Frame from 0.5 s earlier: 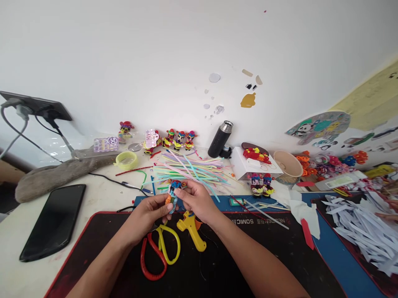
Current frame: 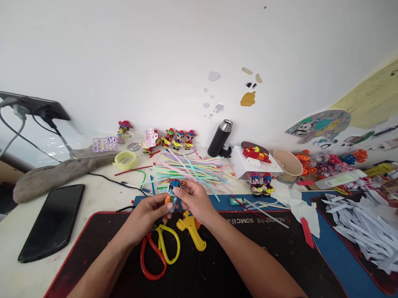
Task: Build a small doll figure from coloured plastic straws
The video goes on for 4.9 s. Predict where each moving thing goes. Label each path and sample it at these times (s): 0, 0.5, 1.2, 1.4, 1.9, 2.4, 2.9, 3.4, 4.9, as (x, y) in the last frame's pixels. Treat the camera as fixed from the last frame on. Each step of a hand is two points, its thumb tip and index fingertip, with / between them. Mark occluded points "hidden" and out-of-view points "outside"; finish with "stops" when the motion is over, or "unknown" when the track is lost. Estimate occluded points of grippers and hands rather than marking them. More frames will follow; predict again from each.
small blue and orange straw doll: (173, 191) (172, 190) (172, 191) (175, 194) (179, 196) (176, 191) (177, 191) (176, 191) (172, 187)
left hand: (177, 203)/(177, 207) (178, 203)/(177, 201) (174, 200)/(172, 189) (174, 201)/(175, 191) (172, 201)/(177, 190) (178, 202)/(179, 191) (179, 204)/(178, 196) (181, 205)/(178, 200) (179, 203)/(173, 195)
right hand: (174, 187)/(176, 191) (175, 188)/(174, 189) (183, 190)/(180, 190) (182, 194)/(183, 193) (183, 197)/(183, 193) (183, 192)/(182, 192) (178, 193)/(178, 193) (178, 192)/(177, 193) (185, 190)/(181, 188)

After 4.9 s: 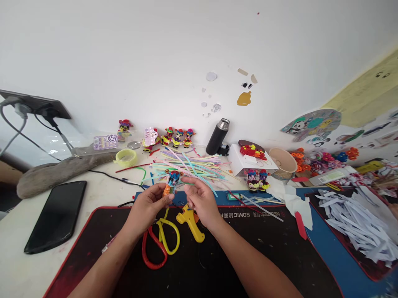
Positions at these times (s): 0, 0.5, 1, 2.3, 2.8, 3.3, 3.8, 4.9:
small blue and orange straw doll: (172, 182) (169, 182) (170, 183) (167, 197) (170, 195) (169, 197) (170, 197) (174, 197)
yellow hot glue gun: (190, 221) (190, 218) (208, 211) stops
left hand: (179, 196)/(173, 190) (176, 193)/(172, 189) (177, 197)/(174, 191) (161, 190)/(169, 177) (163, 185)/(169, 178) (170, 192)/(170, 179) (172, 193)/(170, 179) (175, 192)/(172, 180)
right hand: (184, 184)/(181, 183) (186, 239)/(187, 229) (210, 226)/(207, 221) (176, 206)/(177, 215) (178, 204)/(180, 214) (177, 204)/(178, 213) (180, 201)/(179, 212) (183, 198)/(185, 210)

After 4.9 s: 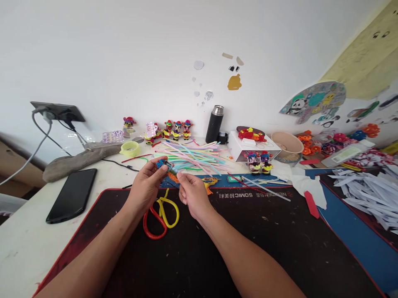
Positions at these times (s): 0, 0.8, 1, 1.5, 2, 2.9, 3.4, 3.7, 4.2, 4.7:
left hand: (169, 165)/(167, 157) (169, 165)/(167, 157) (168, 165)/(168, 157) (169, 165)/(168, 155) (168, 165)/(166, 153) (140, 152)/(151, 156) (153, 158)/(163, 156) (158, 161)/(161, 155) (161, 163)/(162, 156) (163, 165)/(163, 158)

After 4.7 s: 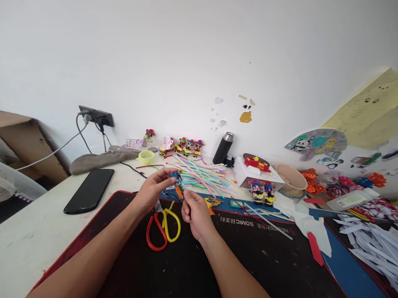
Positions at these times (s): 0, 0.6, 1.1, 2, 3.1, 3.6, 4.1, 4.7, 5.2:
left hand: (178, 178)/(177, 171) (179, 179)/(178, 172) (181, 179)/(179, 173) (180, 178)/(179, 166) (187, 187)/(189, 185) (186, 187)/(188, 184) (184, 186)/(186, 185) (184, 184)/(184, 187) (184, 185)/(183, 189)

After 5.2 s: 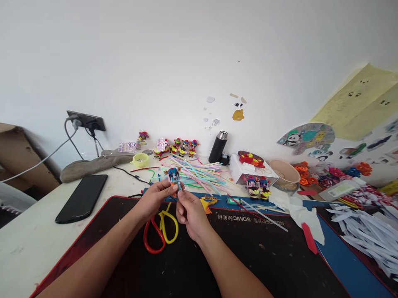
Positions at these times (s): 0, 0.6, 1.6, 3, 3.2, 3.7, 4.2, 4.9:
left hand: (180, 186)/(179, 190) (168, 173)/(169, 166) (175, 181)/(173, 172) (164, 171)/(170, 178) (166, 172)/(172, 177) (179, 188)/(182, 183) (178, 187)/(179, 182) (181, 196)/(182, 190)

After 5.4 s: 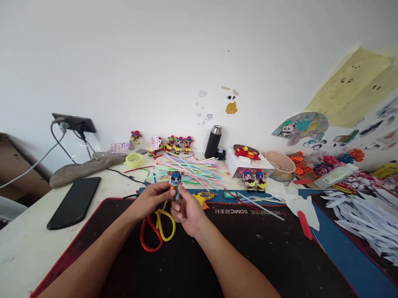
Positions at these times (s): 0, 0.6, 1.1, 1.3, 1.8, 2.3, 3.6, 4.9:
small blue and orange straw doll: (175, 183) (175, 183) (174, 181) (175, 181) (168, 187) stops
left hand: (177, 199)/(176, 192) (179, 194)/(179, 195) (174, 189)/(180, 186) (160, 173)/(170, 169) (168, 180)/(168, 172) (165, 181)/(165, 176) stops
right hand: (178, 181)/(175, 196) (178, 181)/(176, 196) (176, 185)/(174, 196) (173, 187)/(173, 198) (163, 195)/(167, 204) (165, 194)/(168, 204) (166, 192)/(169, 204) (168, 191)/(171, 203)

